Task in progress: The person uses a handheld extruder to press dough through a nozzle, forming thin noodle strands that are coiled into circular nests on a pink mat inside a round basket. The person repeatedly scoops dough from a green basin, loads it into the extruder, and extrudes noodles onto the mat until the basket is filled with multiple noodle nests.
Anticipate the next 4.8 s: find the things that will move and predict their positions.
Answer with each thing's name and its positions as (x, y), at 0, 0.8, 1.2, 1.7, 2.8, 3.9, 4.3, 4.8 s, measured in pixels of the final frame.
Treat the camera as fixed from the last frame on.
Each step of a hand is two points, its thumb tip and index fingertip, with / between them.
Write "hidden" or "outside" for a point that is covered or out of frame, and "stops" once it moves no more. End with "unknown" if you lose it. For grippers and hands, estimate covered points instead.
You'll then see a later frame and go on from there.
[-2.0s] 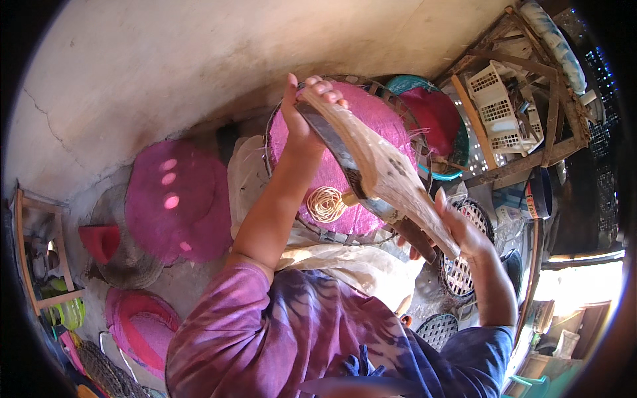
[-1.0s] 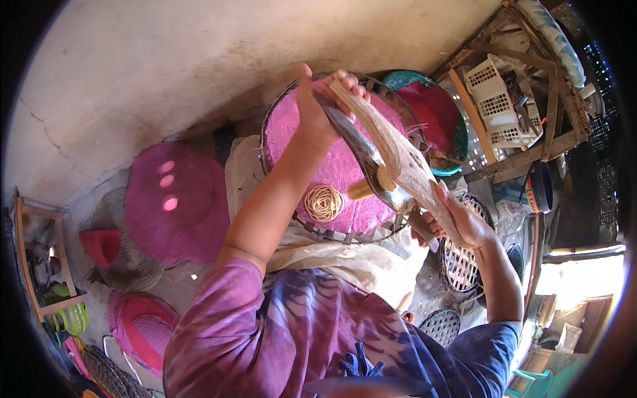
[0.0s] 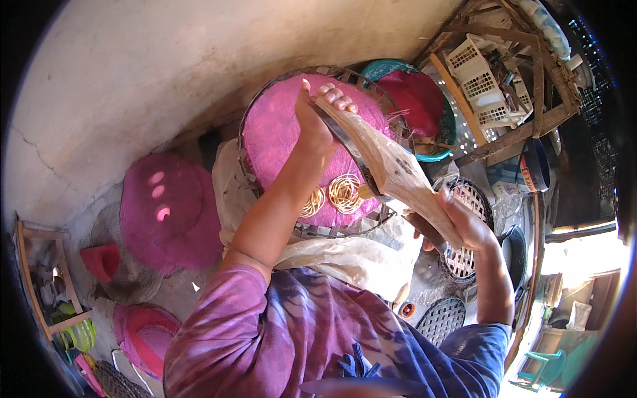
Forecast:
light wooden extruder plunger: (392, 167) (396, 140) (410, 144) (414, 148) (415, 118) (421, 120) (407, 109) (345, 149)
dark extruder body with brass nozzle: (372, 183) (372, 155) (392, 160) (396, 166) (396, 131) (407, 137) (400, 133) (354, 120)
left hand: (302, 79)/(318, 93) (288, 32)/(311, 50) (328, 55)/(351, 70) (331, 56)/(353, 71) (328, 21)/(346, 41) (353, 48)/(354, 61) (331, 46)/(331, 59) outside/(215, 31)
right hand: (441, 185)/(411, 207) (452, 158)/(406, 182) (445, 166)/(421, 186) (450, 174)/(430, 201) (459, 137)/(425, 158) (470, 128)/(438, 153) (419, 129)/(392, 139) (405, 117)/(402, 120)

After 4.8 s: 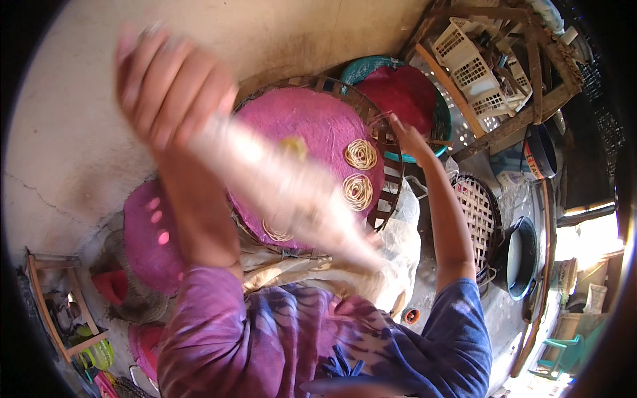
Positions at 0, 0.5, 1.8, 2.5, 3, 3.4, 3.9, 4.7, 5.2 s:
light wooden extruder plunger: (284, 189) (225, 299) (193, 291) (316, 260) (471, 120) (459, 110) (298, 38) (299, 42) (299, 45)
dark extruder body with brass nozzle: (291, 154) (203, 269) (181, 267) (283, 236) (361, 170) (319, 81) outside (329, 65) (369, 74)
narrow dough spatula: hidden hidden hidden hidden hidden hidden hidden (400, 139) (467, 128)
left hand: (124, 29)/(124, 105) (105, 212)/(151, 285) (100, 209)/(142, 277) (331, 264)/(337, 254) (347, 204)/(351, 192) (342, 91)/(340, 65) (296, 12)/outside (321, 61)/(332, 32) (368, 76)/(366, 60)
right hand: (390, 118)/(388, 121) (392, 208)/(382, 205) (279, 174)/(264, 165) (342, 227)/(326, 195) (438, 111)/(455, 54) (522, 119)/(516, 116) (422, 141)/(426, 139) (407, 154)/(406, 151) (487, 150)/(478, 147)

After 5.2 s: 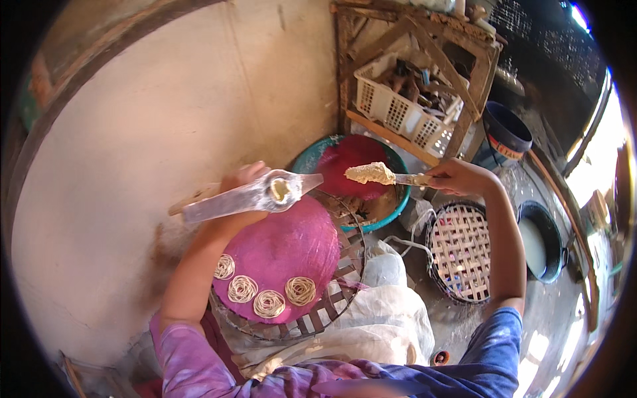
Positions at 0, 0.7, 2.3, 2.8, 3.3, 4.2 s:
light wooden extruder plunger: (217, 193) (189, 224) (183, 214) (175, 184) (302, 300) (335, 282)
dark extruder body with brass nozzle: (279, 190) (240, 195) (230, 178) (188, 178) (229, 252) (304, 313)
narrow dough spatula: (400, 178) (300, 227) (292, 191) (374, 189) (353, 181) (353, 181)
left hand: (278, 191)/(270, 180) (252, 202)/(242, 193) (235, 178)/(230, 169) (202, 175)/(187, 163) (225, 239)/(228, 239) (321, 344)/(326, 319)
right hand: (428, 187)/(422, 187) (383, 243)/(352, 219) (328, 233)/(319, 211) (392, 197)/(387, 189) (344, 273)/(303, 295) (375, 311)/(341, 299)

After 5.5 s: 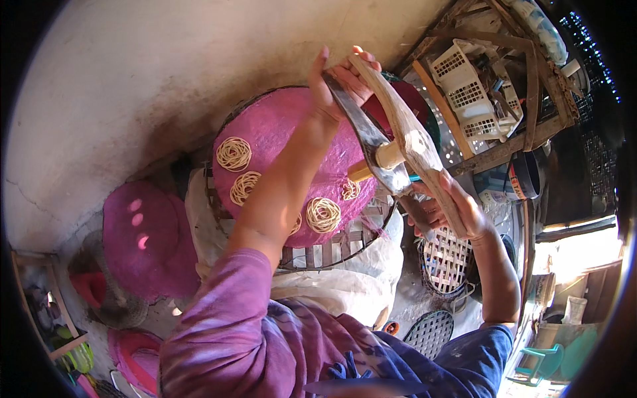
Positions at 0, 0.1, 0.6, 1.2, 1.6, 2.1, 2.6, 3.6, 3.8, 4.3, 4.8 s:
light wooden extruder plunger: (414, 141) (415, 148) (416, 159) (406, 140) (403, 127) (410, 123) (417, 131) (364, 105) (246, 217) (221, 297) (244, 287)
dark extruder body with brass nozzle: (382, 163) (381, 171) (388, 182) (385, 164) (367, 147) (385, 136) (392, 146) (315, 106) (207, 151) (192, 258) (215, 246)
left hand: (322, 50)/(354, 52) (316, 48)/(349, 51) (321, 60)/(355, 68) (300, 65)/(324, 62) (270, 19)/(307, 20) (319, 39)/(351, 44) (318, 41)/(353, 47) outside (64, 58)/(55, 123) (21, 188)/(67, 288) (41, 160)/(83, 254)
right hand: (446, 176)/(416, 189) (451, 181)/(418, 196) (451, 196)/(424, 212) (403, 175)/(375, 180) (398, 166)/(372, 161) (441, 139)/(415, 167) (445, 151)/(422, 180) (382, 161)/(377, 150) (390, 180)/(379, 172) (386, 174)/(379, 168) (395, 175)/(385, 161)

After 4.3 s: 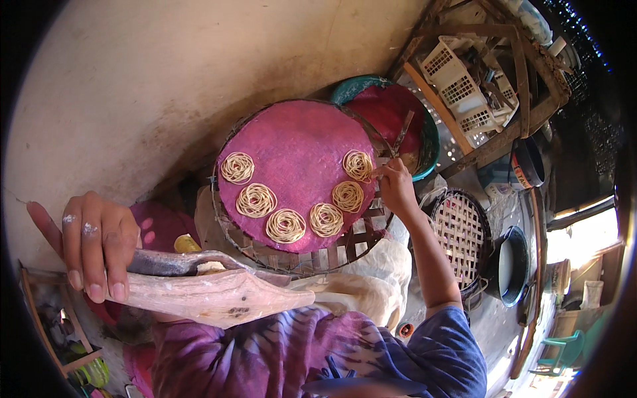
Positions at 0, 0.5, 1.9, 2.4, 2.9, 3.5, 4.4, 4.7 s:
light wooden extruder plunger: (227, 297) (247, 284) (333, 150) (323, 147) (325, 127) (354, 120) (342, 117) (353, 111)
dark extruder body with brass nozzle: (199, 261) (219, 247) (316, 175) (316, 171) (305, 146) (340, 139) (335, 140) (332, 124)
left hand: (39, 198)/(82, 287) (58, 173)/(99, 254) (229, 87)/(250, 93) (222, 102)/(234, 106) (208, 68)/(232, 72) (254, 68)/(278, 67) (239, 79)/(255, 82) (242, 41)/(264, 53)
right hand: (385, 177)/(378, 171) (393, 176)/(382, 163) (370, 165)/(369, 199) (363, 156)/(329, 174) (389, 124)/(350, 165) (391, 130)/(395, 174) (352, 160)/(340, 167) (404, 110)/(372, 145)

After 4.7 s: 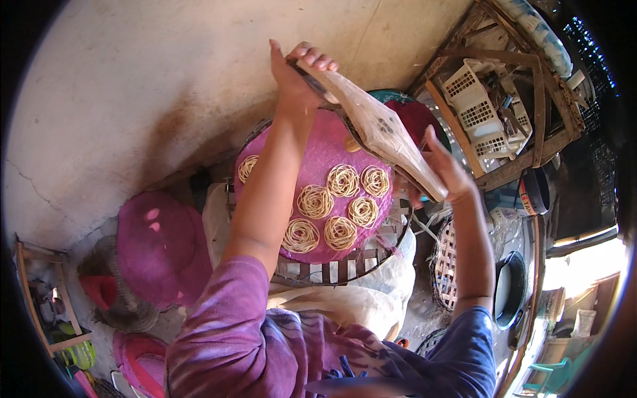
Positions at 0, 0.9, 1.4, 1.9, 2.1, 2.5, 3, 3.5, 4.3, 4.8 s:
light wooden extruder plunger: (380, 129) (387, 130) (388, 132) (336, 150) (258, 279) (242, 322) (260, 330) (249, 347) (234, 334) (321, 297)
dark extruder body with brass nozzle: (358, 139) (373, 145) (377, 150) (316, 191) (247, 239) (224, 294) (234, 301) (222, 324) (206, 305) (260, 274)
round woven basket with pink mat: (322, 193) (322, 193) (322, 193) (322, 193) (316, 195) (308, 201) (296, 207) stops
left hand: (274, 42)/(297, 58) (305, 62)/(324, 71) (302, 73)/(315, 84) (187, 27)/(194, 65) (61, 135)/(115, 249) (102, 228)/(157, 304) (70, 235)/(129, 308) (104, 257)/(170, 334) (68, 235)/(123, 312) (341, 323)/(367, 302)
right hand: (429, 133)/(394, 164) (413, 139)/(415, 174) (406, 139)/(376, 152) (390, 149)/(396, 124) (400, 153)/(390, 160) (397, 249)/(383, 240) (316, 311)/(309, 279) (307, 225)/(288, 215) (319, 262)/(312, 237) (375, 287)/(361, 252)

